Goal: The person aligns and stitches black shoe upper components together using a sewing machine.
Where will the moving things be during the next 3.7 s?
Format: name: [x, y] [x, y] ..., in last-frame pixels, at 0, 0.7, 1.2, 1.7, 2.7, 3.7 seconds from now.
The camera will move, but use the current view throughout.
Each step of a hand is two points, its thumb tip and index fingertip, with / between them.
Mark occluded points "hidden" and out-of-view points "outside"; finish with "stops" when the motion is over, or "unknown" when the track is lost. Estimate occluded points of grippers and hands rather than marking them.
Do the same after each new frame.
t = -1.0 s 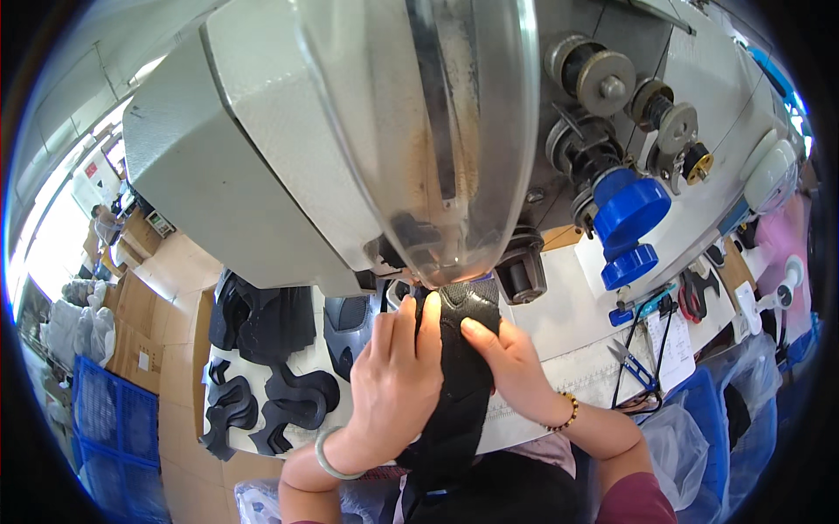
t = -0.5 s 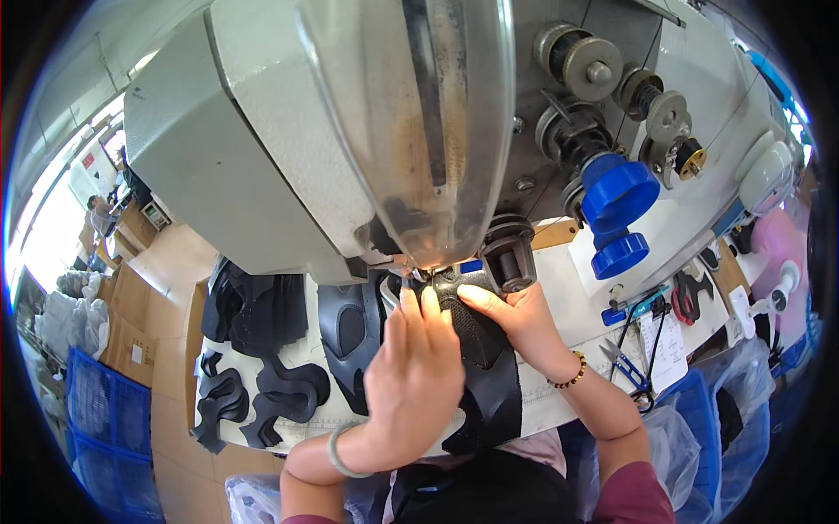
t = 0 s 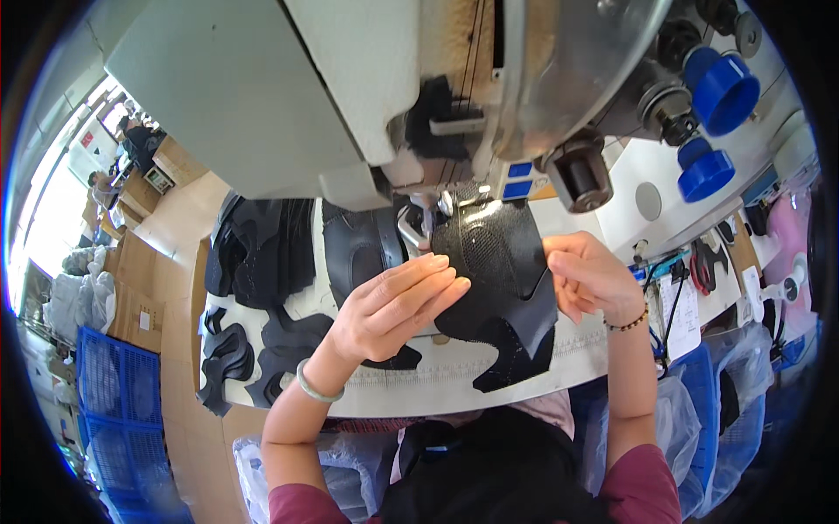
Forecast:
black shoe upper with mesh panel: [488, 272] [489, 277] [490, 267] [479, 261] [461, 267] [406, 254]
left hand: [435, 292]/[456, 275] [438, 306]/[461, 296] [437, 283]/[460, 278] [419, 273]/[445, 247] [421, 265]/[421, 237] [461, 274]/[466, 253]
right hand: [541, 249]/[559, 280] [534, 269]/[562, 290] [530, 239]/[538, 247] [525, 236]/[529, 241] [510, 251]/[507, 278] [524, 225]/[519, 229]

